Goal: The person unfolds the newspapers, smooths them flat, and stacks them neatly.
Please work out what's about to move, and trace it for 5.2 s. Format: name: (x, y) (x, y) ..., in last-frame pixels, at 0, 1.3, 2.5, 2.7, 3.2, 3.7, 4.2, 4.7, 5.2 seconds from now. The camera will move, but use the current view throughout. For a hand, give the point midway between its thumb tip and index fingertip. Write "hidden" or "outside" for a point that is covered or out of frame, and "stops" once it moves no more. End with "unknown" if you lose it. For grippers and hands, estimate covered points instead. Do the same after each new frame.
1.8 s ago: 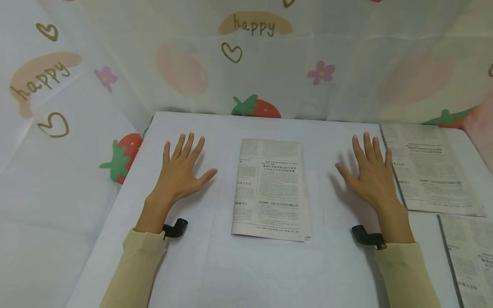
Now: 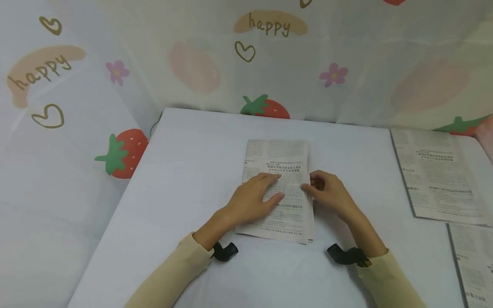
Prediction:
printed newspaper with red masthead: (277, 191) (273, 190) (273, 198) (268, 201) (270, 209) (272, 211) (273, 211) (272, 210) (278, 211)
left hand: (277, 183) (278, 183) (234, 188) (218, 189) (205, 197) (201, 191) (203, 188) (206, 194) (208, 188)
right hand: (297, 180) (279, 177) (304, 188) (313, 192) (325, 200) (329, 195) (332, 194) (328, 200) (332, 199)

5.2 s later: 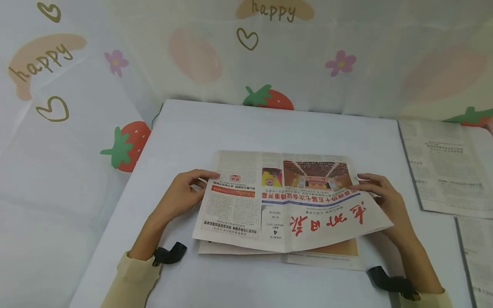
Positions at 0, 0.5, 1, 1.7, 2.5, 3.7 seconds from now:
printed newspaper with red masthead: (285, 205) (288, 206) (290, 201) (288, 198) (287, 194) (288, 201)
left hand: (214, 182) (216, 172) (228, 177) (219, 173) (217, 170) (221, 161)
right hand: (341, 194) (342, 179) (346, 176) (349, 181) (348, 176) (344, 170)

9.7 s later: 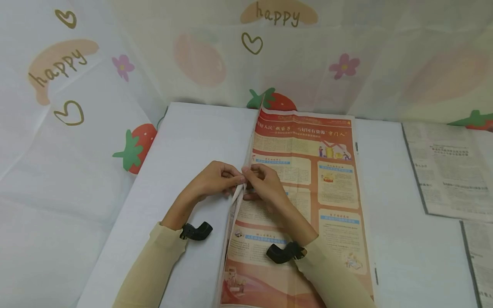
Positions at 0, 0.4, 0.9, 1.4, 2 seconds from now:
printed newspaper with red masthead: (299, 204) (298, 204) (265, 203) (266, 203) (270, 202)
left hand: (242, 179) (245, 178) (220, 170) (191, 169) (174, 168)
right hand: (241, 167) (244, 168) (273, 165) (329, 170) (360, 177)

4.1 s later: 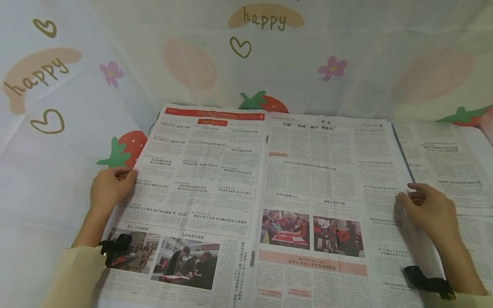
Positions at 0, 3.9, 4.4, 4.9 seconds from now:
printed newspaper with red masthead: (481, 244) hidden hidden (356, 227)
left hand: (139, 170) (213, 187) (217, 186) (240, 186)

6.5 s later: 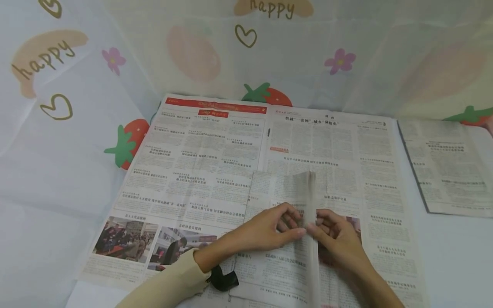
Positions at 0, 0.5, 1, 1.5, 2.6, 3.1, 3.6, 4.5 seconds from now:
printed newspaper with red masthead: (280, 237) (280, 237) (280, 238) (288, 236) (292, 243) (310, 247) (322, 251) (325, 251)
left hand: (296, 222) (296, 223) (290, 222) (273, 216) (240, 214) (243, 221) (248, 225) (249, 217)
right hand: (302, 215) (300, 217) (295, 221) (308, 217) (350, 230) (378, 238) (394, 245) (404, 249)

